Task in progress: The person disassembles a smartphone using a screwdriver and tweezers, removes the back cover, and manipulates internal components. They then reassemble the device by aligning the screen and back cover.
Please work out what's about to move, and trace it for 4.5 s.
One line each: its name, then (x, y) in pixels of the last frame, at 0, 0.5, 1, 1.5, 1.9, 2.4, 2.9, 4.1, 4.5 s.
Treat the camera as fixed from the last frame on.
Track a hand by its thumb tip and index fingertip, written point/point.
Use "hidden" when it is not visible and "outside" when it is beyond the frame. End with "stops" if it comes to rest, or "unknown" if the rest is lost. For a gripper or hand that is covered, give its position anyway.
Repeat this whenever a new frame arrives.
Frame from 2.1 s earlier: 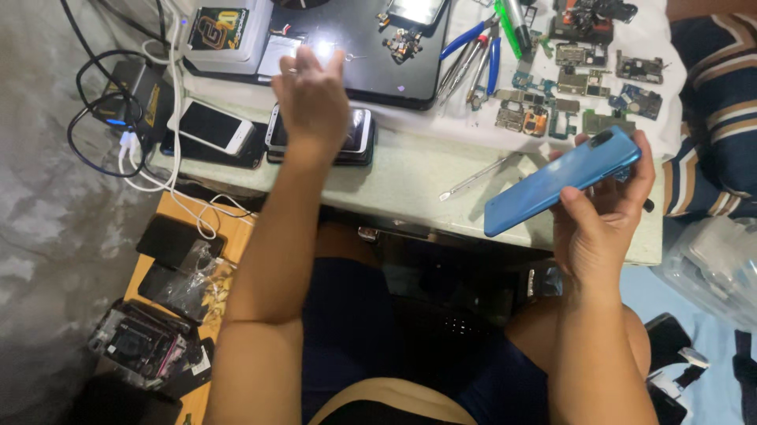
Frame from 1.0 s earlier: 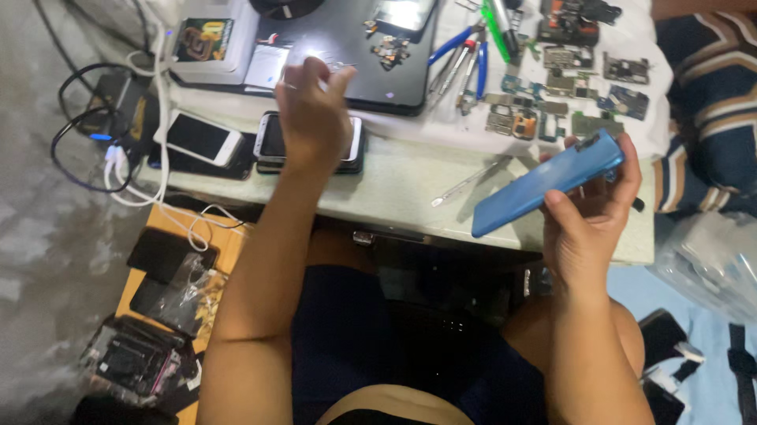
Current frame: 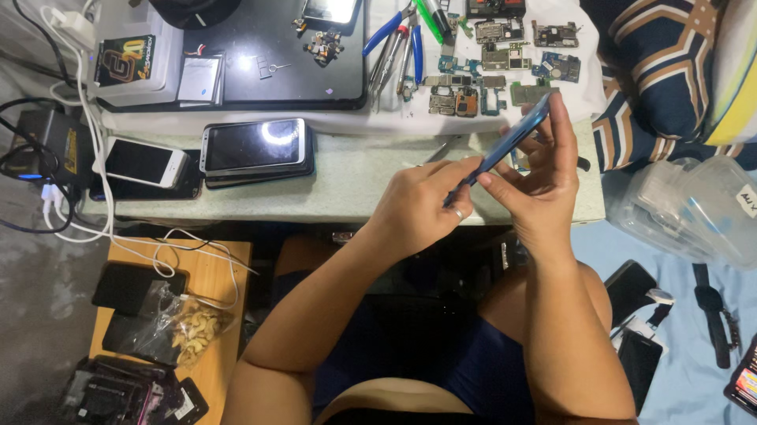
blue smartphone: (503, 148) (507, 148) (505, 153) (494, 157) (487, 164) (483, 175) (469, 183) (484, 153) (485, 151)
left hand: (466, 196)/(479, 157) (470, 198)/(483, 164) (470, 206)/(480, 171) (476, 201)/(477, 163) (463, 210)/(468, 176) (461, 219)/(463, 187) (444, 221)/(442, 197) (461, 195)/(467, 159) (461, 192)/(467, 159)
right hand: (480, 181)/(555, 107) (479, 195)/(552, 115) (477, 200)/(544, 123) (459, 207)/(543, 135) (459, 213)/(525, 133) (456, 217)/(518, 146) (448, 217)/(503, 152) (469, 191)/(499, 136) (469, 189)/(501, 134)

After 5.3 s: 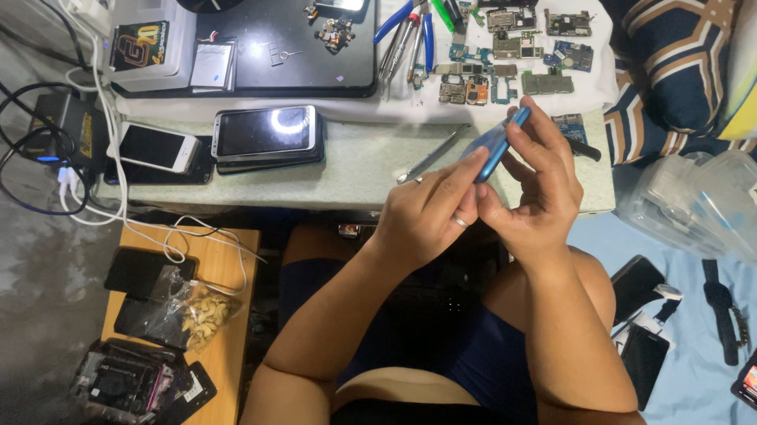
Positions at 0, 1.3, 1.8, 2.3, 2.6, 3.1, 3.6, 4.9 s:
blue smartphone: (496, 148) (489, 167) (478, 172) (476, 175) (472, 177) (468, 178) (458, 183) (497, 147)
left hand: (471, 184)/(478, 147) (469, 211)/(469, 178) (457, 214)/(458, 186) (455, 222)/(455, 191) (451, 222)/(454, 193) (448, 231)/(448, 193) (438, 233)/(435, 197) (428, 151)/(430, 147)
right hand: (477, 179)/(510, 127) (466, 209)/(529, 125) (462, 219)/(514, 139) (458, 224)/(508, 144) (458, 225)/(503, 145) (453, 228)/(499, 154) (441, 229)/(485, 160) (485, 164)/(558, 96)

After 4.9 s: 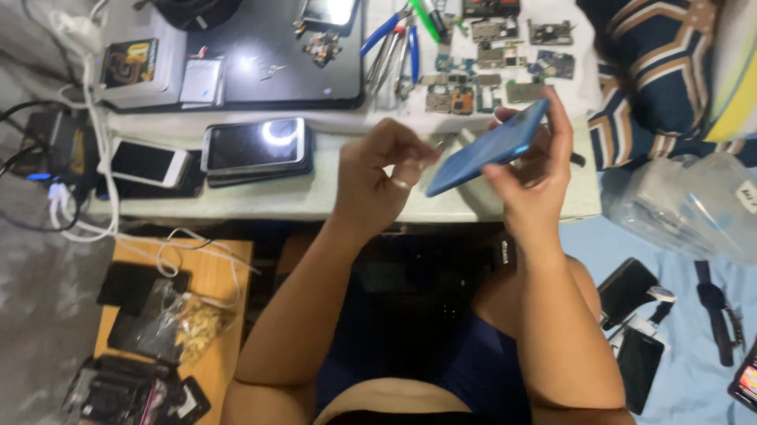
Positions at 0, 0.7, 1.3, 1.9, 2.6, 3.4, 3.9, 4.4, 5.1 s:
blue smartphone: (488, 149) (504, 133) (485, 126) (483, 129) (475, 142) (468, 154) (461, 143) (457, 141) (449, 138)
left hand: (419, 154)/(421, 150) (458, 185)/(449, 152) (447, 180)/(446, 147) (449, 180)/(446, 152) (460, 196)/(452, 148) (442, 205)/(446, 160) (434, 194)/(431, 147) (425, 190)/(433, 142) (415, 190)/(423, 138)
right hand: (477, 166)/(549, 96) (520, 143)/(542, 84) (457, 165)/(535, 92) (459, 157)/(536, 87) (471, 167)/(534, 110) (472, 176)/(537, 136) (474, 162)/(552, 113) (473, 163)/(559, 104) (461, 180)/(554, 110)

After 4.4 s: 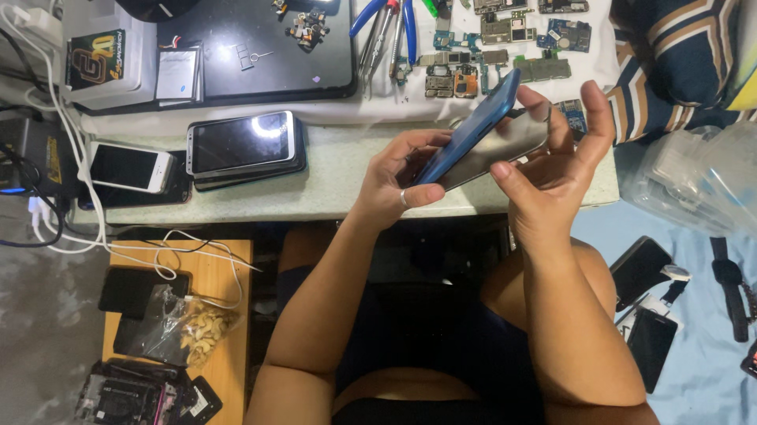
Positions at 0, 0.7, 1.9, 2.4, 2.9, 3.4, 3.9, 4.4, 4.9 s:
blue smartphone: (473, 139) (464, 137) (463, 140) (458, 144) (451, 150) (445, 162) (436, 167) (428, 162) (394, 151)
left hand: (439, 195)/(445, 138) (428, 195)/(434, 135) (421, 197)/(434, 139) (413, 199)/(427, 136) (411, 201)/(393, 104) (411, 215)/(387, 97) (403, 213)/(381, 101) (397, 204)/(386, 110) (369, 184)/(381, 104)
right hand: (492, 165)/(590, 94) (480, 187)/(584, 102) (456, 192)/(558, 120) (449, 200)/(554, 131) (442, 209)/(549, 130) (436, 221)/(541, 137) (435, 226)/(532, 138) (438, 225)/(531, 136) (445, 227)/(539, 142)

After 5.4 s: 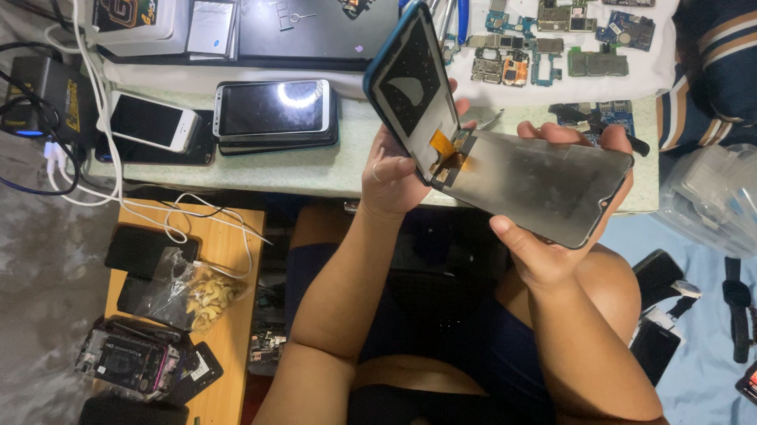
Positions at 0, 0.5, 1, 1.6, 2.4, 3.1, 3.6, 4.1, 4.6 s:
blue smartphone: (445, 130) (445, 129) (451, 125) (495, 135) (506, 127) (500, 98) (486, 105) (509, 100) (519, 122)
left hand: (411, 163)/(429, 84) (409, 162)/(431, 88) (413, 153)/(438, 93) (444, 162)/(474, 112) (446, 169)/(477, 128) (442, 104)/(472, 106) (445, 102)/(475, 111) (451, 122)/(478, 102) (461, 161)/(485, 116)
right hand: (493, 218)/(612, 141) (489, 218)/(612, 141) (467, 211)/(531, 123) (497, 175)/(487, 168) (485, 173)/(499, 165) (502, 142)/(490, 121) (507, 134)/(489, 138) (498, 157)/(497, 132) (498, 178)/(511, 173)

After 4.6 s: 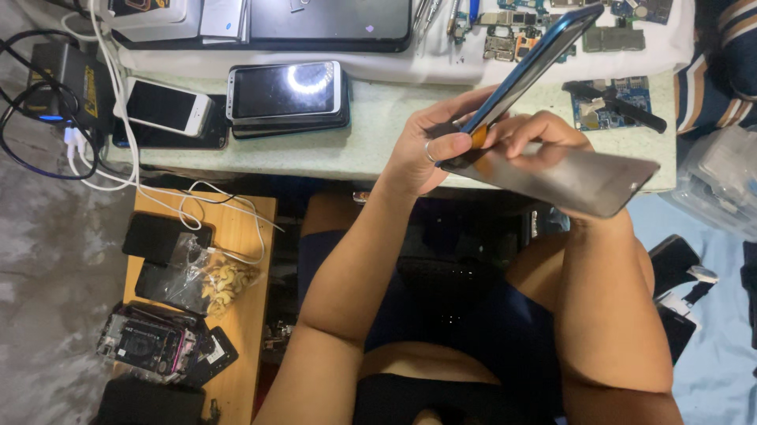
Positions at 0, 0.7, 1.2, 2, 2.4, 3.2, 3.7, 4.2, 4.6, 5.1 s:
blue smartphone: (524, 100) (519, 107) (517, 109) (495, 79) (499, 79) (514, 73) (526, 84) (459, 132) (494, 143) (499, 161)
left hand: (465, 141)/(490, 96) (455, 143)/(487, 97) (448, 141)/(483, 102) (435, 123)/(467, 87) (444, 131)/(465, 89) (489, 134)/(483, 83) (470, 138)/(472, 83) (449, 180)/(430, 80) (444, 195)/(453, 103) (457, 207)/(478, 151)
right hand: (503, 159)/(516, 153) (499, 166)/(508, 160) (497, 172)/(503, 165) (489, 142)/(498, 118) (488, 134)/(533, 103) (496, 113)/(525, 48) (494, 150)/(557, 47) (484, 178)/(501, 83) (538, 169)/(572, 73) (545, 191)/(567, 102)

